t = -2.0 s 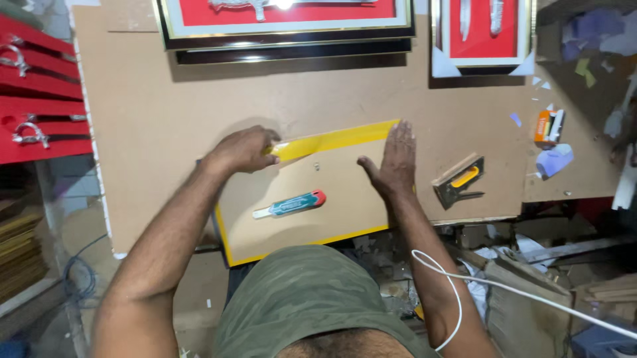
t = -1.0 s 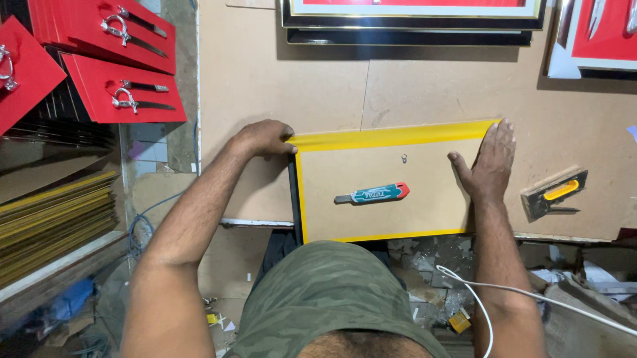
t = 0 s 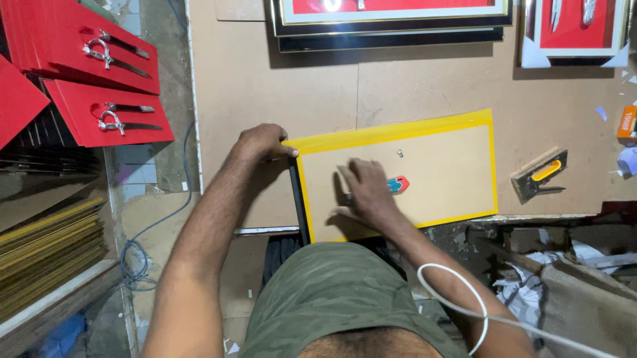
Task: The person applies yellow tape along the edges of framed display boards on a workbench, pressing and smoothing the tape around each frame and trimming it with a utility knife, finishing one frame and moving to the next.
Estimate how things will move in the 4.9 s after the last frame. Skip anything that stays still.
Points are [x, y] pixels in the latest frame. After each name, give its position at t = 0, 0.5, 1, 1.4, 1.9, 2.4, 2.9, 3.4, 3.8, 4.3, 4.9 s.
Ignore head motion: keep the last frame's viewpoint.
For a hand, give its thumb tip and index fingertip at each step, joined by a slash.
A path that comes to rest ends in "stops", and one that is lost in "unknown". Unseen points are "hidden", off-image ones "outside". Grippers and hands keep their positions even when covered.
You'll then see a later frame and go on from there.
display frame with yellow-taped backing: [395, 177] [395, 177] [395, 177] [395, 177] [395, 177] [395, 177] [395, 177] [395, 177] [395, 177] [395, 177] [411, 186]
roll of yellow tape: [280, 142] [279, 140] [280, 140] [247, 127] [260, 137] stops
teal and red utility knife: [390, 186] [314, 177] [305, 176] [340, 188] [334, 195] [334, 195] [334, 195] [334, 195] [335, 191] [447, 150] [555, 131]
left hand: [299, 158]/[284, 150] [298, 153]/[290, 146] [297, 155]/[291, 147] [270, 130]/[269, 127] [327, 158]/[327, 142] [354, 150]/[354, 141] [360, 139]/[357, 136] [363, 143]/[358, 142] [393, 183]/[379, 160] [573, 202]/[566, 164] [494, 227]/[506, 205]
right hand: [332, 215]/[343, 166] [305, 178]/[318, 175] [293, 176]/[308, 178] [327, 200]/[343, 192] [331, 169]/[330, 145] [482, 139]/[484, 124] [407, 141]/[391, 124] [558, 116]/[563, 98] [566, 218]/[577, 208] outside outside

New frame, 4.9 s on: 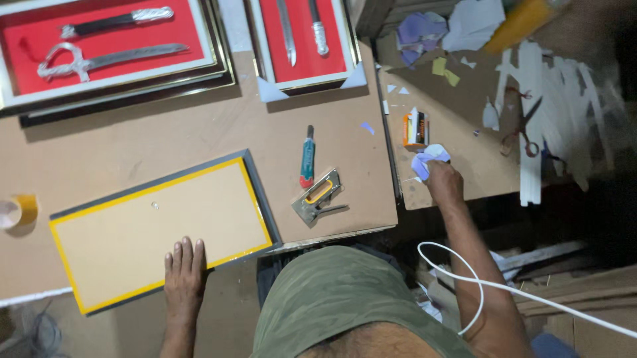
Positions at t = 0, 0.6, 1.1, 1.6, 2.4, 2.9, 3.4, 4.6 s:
display frame with yellow-taped backing: [162, 232] [99, 230] [102, 210] [95, 204] [98, 247] [144, 229] [133, 233] [133, 233]
metal staple gun with yellow grip: [318, 198] [318, 198] [318, 198] [318, 198] [318, 198] [318, 198] [318, 195] [288, 211]
white paper corner protector: [432, 161] [347, 143] [220, 156] [218, 148] [209, 220] [234, 206] stops
left hand: [204, 264]/[197, 240] [163, 218]/[155, 201] [207, 167]/[193, 147] [201, 154]/[193, 143] [107, 270]/[93, 232] [202, 257]/[193, 217] [241, 217]/[235, 205] [224, 223]/[208, 193]
right hand: [424, 167]/[424, 160] [365, 153]/[368, 145] [243, 160]/[247, 151] [231, 152]/[239, 140] [223, 224]/[226, 210] [252, 212]/[244, 208] [277, 221]/[275, 193] [259, 220]/[273, 215]

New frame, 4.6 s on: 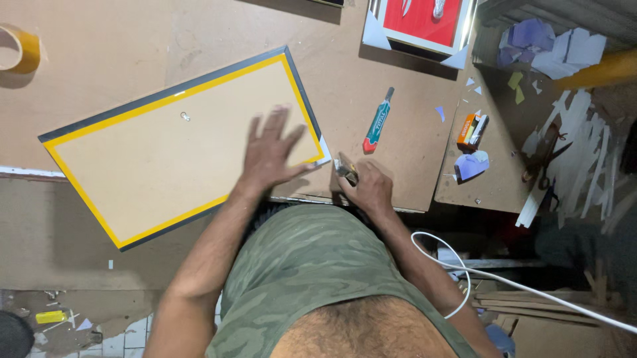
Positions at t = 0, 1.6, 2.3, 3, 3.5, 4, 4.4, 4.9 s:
display frame with yellow-taped backing: [191, 145] [335, 150] [365, 208] [323, 198] [312, 291] [226, 160] [209, 162] [209, 162]
metal staple gun with yellow grip: [347, 171] [388, 171] [388, 171] [388, 171] [388, 171] [388, 171] [388, 171] [358, 174]
white paper corner protector: hidden [500, 177] [519, 109] [581, 174] outside [339, 191] [331, 182] [330, 178]
left hand: [311, 168]/[300, 129] [389, 208]/[371, 177] [568, 214]/outside [572, 202]/[621, 182] outside/[428, 355] [307, 226]/[318, 199] [332, 192]/[328, 173] [329, 189]/[323, 176]
right hand: [341, 175]/[356, 175] [496, 178]/[494, 180] [540, 137]/[566, 109] [528, 170]/[613, 162] outside/[496, 332] [351, 198]/[349, 193] [342, 189]/[334, 183] [361, 188]/[371, 182]

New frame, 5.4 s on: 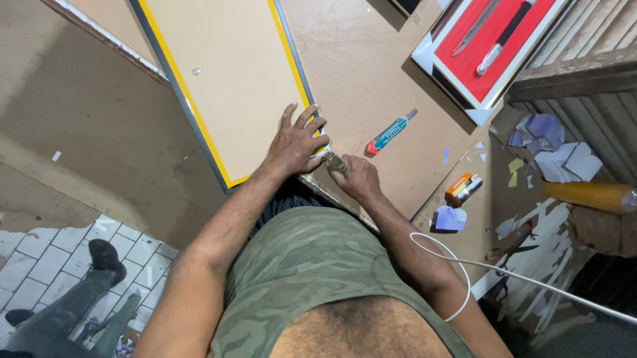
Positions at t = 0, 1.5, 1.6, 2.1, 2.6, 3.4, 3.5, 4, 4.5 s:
display frame with yellow-taped backing: [229, 65] [269, 28] [269, 26] [261, 7] [268, 5] [280, 12] [280, 13] [249, 20] [227, 70]
metal staple gun with yellow grip: [337, 164] [390, 175] stops
white paper corner protector: [323, 150] hidden hidden hidden hidden hidden hidden hidden [349, 33]
white paper corner protector: hidden [470, 221] [470, 221] [463, 216] [452, 134] [428, 104] [430, 108] [406, 123] [355, 147]
left hand: [321, 158]/[323, 145] [381, 125]/[378, 99] [388, 133]/[396, 110] [386, 107]/[403, 89] [397, 103]/[408, 83] [394, 96]/[412, 85] [393, 101]/[412, 87] [378, 128]/[400, 111] [242, 120]/[263, 96]
right hand: [327, 167]/[342, 169] [455, 215]/[460, 215] [462, 217]/[460, 218] [449, 212]/[456, 208] [435, 157]/[444, 158] [394, 116]/[416, 117] [397, 118]/[422, 116] [373, 128]/[390, 124] [353, 160]/[361, 152]

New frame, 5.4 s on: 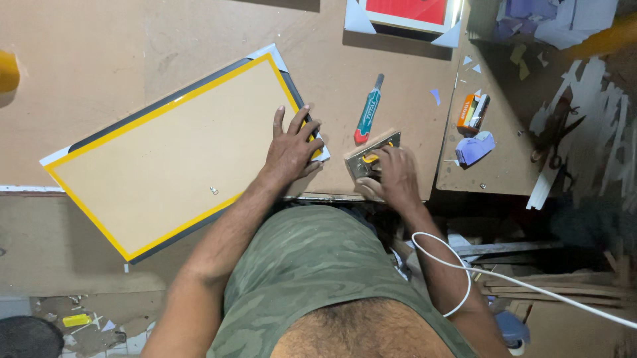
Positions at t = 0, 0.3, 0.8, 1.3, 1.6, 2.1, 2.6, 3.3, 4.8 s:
display frame with yellow-taped backing: [189, 154] [189, 154] [189, 154] [189, 154] [178, 173] [205, 210] [253, 131] [263, 131] [224, 215]
metal staple gun with yellow grip: [373, 159] [357, 170] [335, 165] [379, 166] [388, 165] stops
white paper corner protector: hidden hidden hidden hidden hidden hidden [477, 147] [321, 10] [324, 231]
left hand: [318, 168]/[318, 147] [317, 166]/[317, 146] [316, 164]/[316, 145] [153, 164]/[92, 169] [58, 244]/[18, 245] [150, 204]/[103, 175] [303, 148]/[266, 112] [450, 129]/[511, 17] [278, 298]/[287, 253]
right hand: [362, 182]/[372, 153] [360, 180]/[368, 171] [326, 170]/[343, 169] [343, 178]/[359, 161] [313, 167]/[308, 152] [377, 132]/[389, 107] [492, 155]/[491, 153] [485, 76]/[522, 44] [348, 240]/[358, 236]

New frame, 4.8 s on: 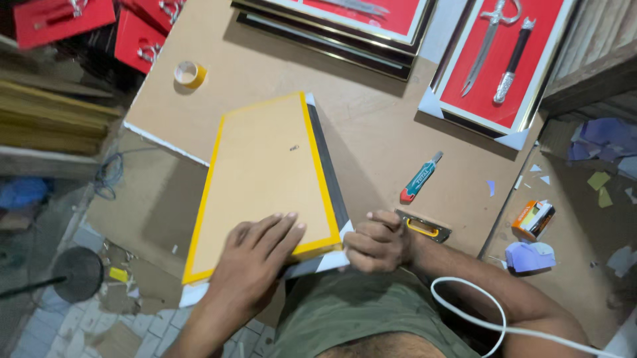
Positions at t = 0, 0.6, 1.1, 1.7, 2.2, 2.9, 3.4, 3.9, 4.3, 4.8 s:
display frame with yellow-taped backing: [264, 189] [272, 169] [272, 169] [272, 169] [270, 159] [486, 36] [562, 16] [554, 22] [544, 22] [540, 18]
metal staple gun with yellow grip: [425, 229] [425, 229] [393, 224] [382, 223] [420, 217] stops
white paper corner protector: [335, 258] [365, 215] [370, 214] [370, 213] [538, 131] stops
left hand: [271, 270]/[293, 230] [356, 223]/[355, 203] [358, 222]/[353, 207] [358, 222]/[353, 203] [262, 188]/[260, 200] [411, 104]/[389, 82] [505, 48]/[483, 36] [463, 119]/[461, 59] [445, 91]/[450, 63] [412, 8]/[396, 27]
right hand: [346, 251]/[354, 248] [364, 223]/[357, 211] [387, 234]/[398, 229] [367, 227]/[383, 227] [337, 197]/[352, 178] [500, 144]/[503, 140] [568, 89]/[560, 96] [521, 143]/[545, 133] [523, 143]/[535, 139] [522, 175]/[533, 171]

